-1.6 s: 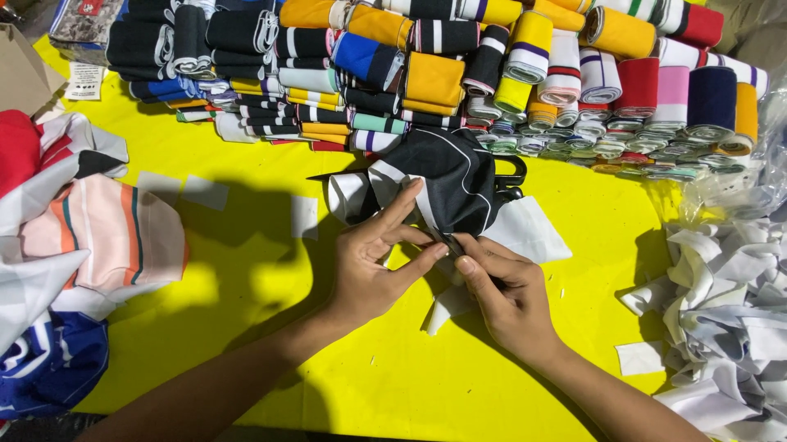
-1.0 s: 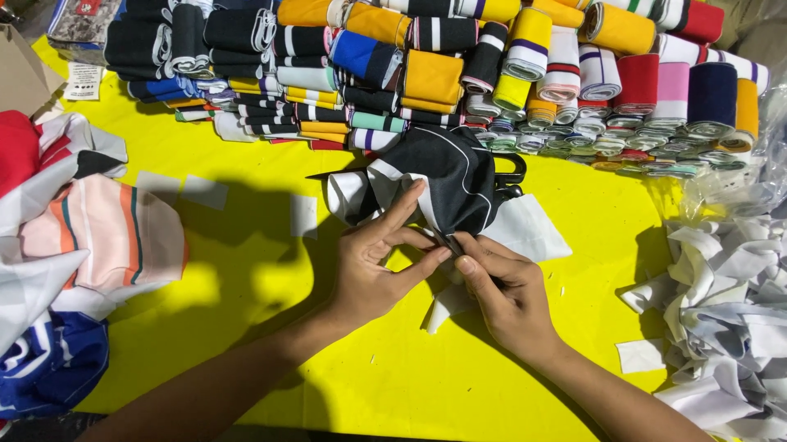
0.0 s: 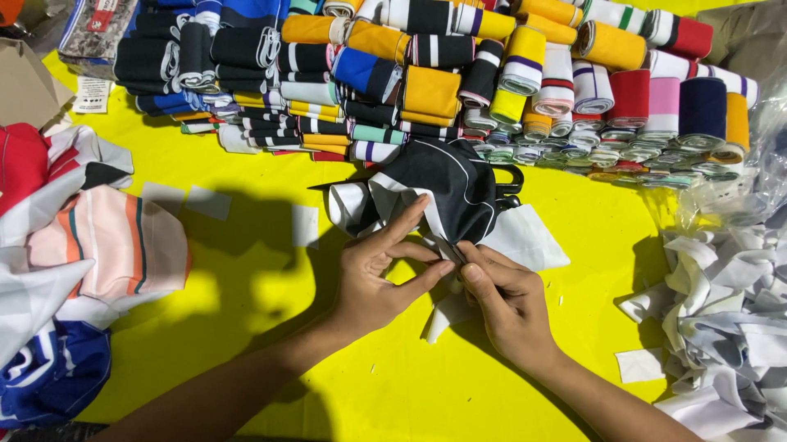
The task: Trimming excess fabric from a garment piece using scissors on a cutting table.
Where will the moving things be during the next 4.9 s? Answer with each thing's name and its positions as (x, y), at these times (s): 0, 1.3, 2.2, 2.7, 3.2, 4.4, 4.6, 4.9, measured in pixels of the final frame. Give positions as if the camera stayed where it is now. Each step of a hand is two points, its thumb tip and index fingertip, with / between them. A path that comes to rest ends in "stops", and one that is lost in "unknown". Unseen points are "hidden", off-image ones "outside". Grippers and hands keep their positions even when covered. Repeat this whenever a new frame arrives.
left hand: (451, 268)/(428, 200) (432, 245)/(427, 214) (439, 255)/(420, 212) (439, 254)/(419, 213) (431, 243)/(413, 209) (438, 254)/(408, 196) (439, 259)/(407, 198) (440, 259)/(409, 208)

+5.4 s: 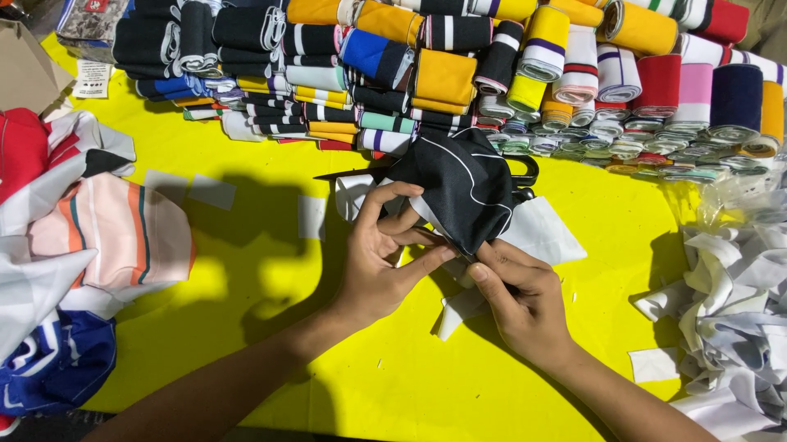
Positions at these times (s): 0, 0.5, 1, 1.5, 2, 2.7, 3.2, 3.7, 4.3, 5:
left hand: (454, 255)/(421, 197) (455, 257)/(422, 199) (457, 262)/(429, 204) (459, 263)/(434, 206) (457, 263)/(428, 201) (460, 266)/(434, 205) (461, 268)/(437, 208) (464, 274)/(442, 213) (466, 279)/(447, 220) (469, 281)/(450, 219)
right hand: (473, 265)/(466, 287) (473, 266)/(466, 288) (471, 266)/(464, 285) (474, 264)/(467, 288) (473, 268)/(463, 288) (473, 266)/(463, 288) (474, 267)/(461, 284) (476, 267)/(460, 270) (477, 265)/(466, 274) (481, 265)/(476, 285)

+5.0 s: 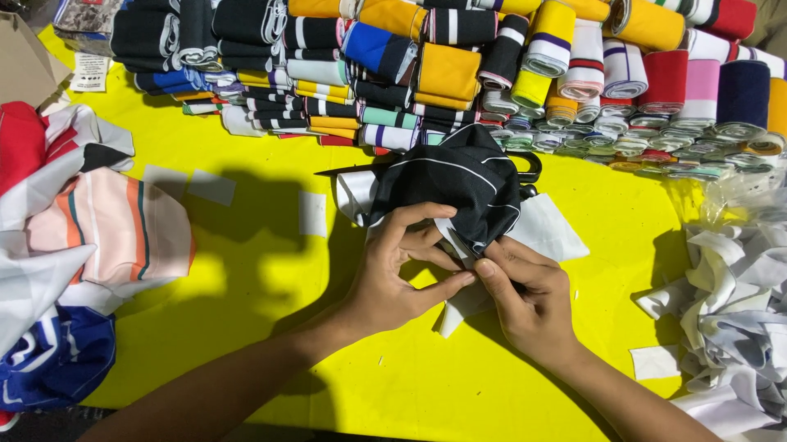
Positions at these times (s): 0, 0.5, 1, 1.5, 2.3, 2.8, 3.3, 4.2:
left hand: (470, 277)/(452, 215) (469, 286)/(458, 214) (467, 288)/(457, 209) (444, 246)/(418, 198) (442, 242)/(420, 205) (444, 244)/(418, 205) (446, 243)/(416, 206) (441, 240)/(411, 203)
right hand: (482, 261)/(478, 282) (491, 265)/(475, 239) (490, 267)/(479, 237) (483, 261)/(475, 228) (480, 264)/(473, 228) (480, 265)/(472, 229) (485, 260)/(476, 225) (480, 265)/(471, 229)

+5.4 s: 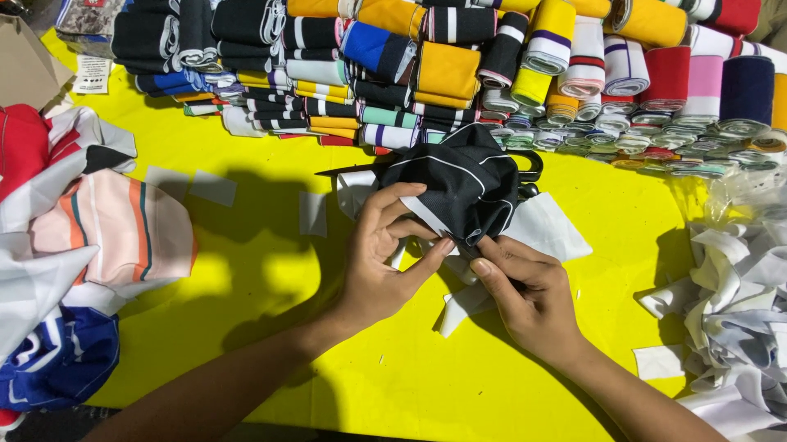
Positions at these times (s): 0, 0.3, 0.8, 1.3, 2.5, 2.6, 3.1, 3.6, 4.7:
left hand: (446, 251)/(418, 189) (451, 257)/(424, 193) (453, 263)/(427, 195) (457, 263)/(431, 197) (459, 269)/(439, 202) (459, 269)/(442, 203) (461, 271)/(445, 207) (466, 272)/(448, 207) (465, 277)/(454, 209)

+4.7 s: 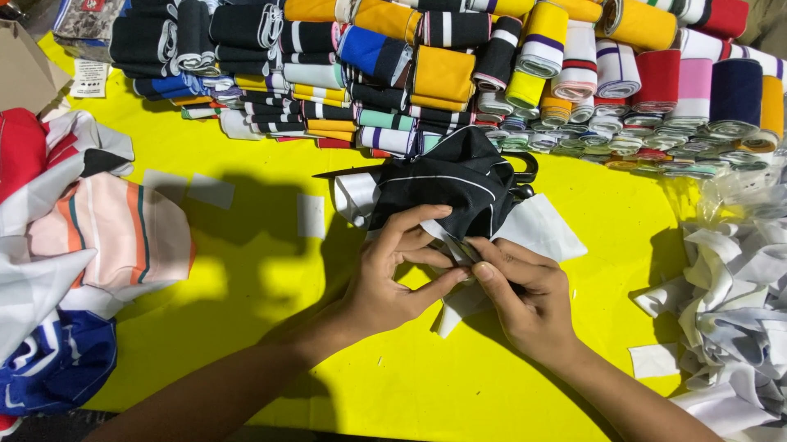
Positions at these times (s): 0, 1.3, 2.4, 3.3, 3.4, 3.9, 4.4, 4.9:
left hand: (461, 277)/(450, 209) (456, 266)/(458, 217) (459, 276)/(464, 206) (466, 280)/(465, 195) stops
right hand: (480, 265)/(465, 236) (483, 265)/(465, 237) (481, 262)/(485, 307) (479, 259)/(469, 310) stops

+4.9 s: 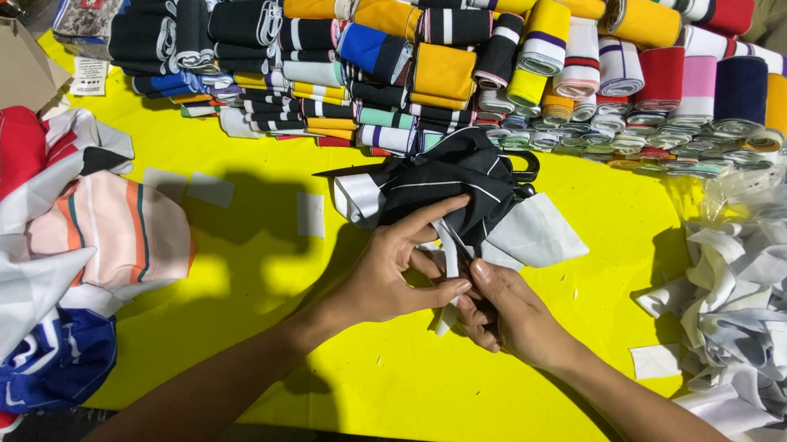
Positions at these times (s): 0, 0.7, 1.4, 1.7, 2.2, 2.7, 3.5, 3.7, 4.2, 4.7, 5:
small thread snips with red and green handles: (472, 258) (470, 255) (478, 255) (511, 260) (568, 229) (527, 253) (508, 256) (498, 250) (474, 256) stops
left hand: (463, 287)/(466, 198) (446, 241)/(436, 205) (434, 228)/(428, 204) (457, 264)/(445, 201) (406, 215)/(425, 173) (463, 285)/(487, 227) (448, 248)/(450, 231) (450, 247)/(447, 234) (445, 247)/(446, 217) (450, 257)/(456, 223) (448, 255)/(454, 220)
right hand: (476, 264)/(466, 314) (477, 262)/(482, 318) (485, 268)/(485, 298) (465, 266)/(472, 261) (545, 246)/(534, 242) (500, 275)/(494, 276) (483, 263)/(476, 260) (489, 264)/(473, 253) (482, 266)/(457, 258) (473, 273)/(453, 253) (474, 273)/(454, 257)

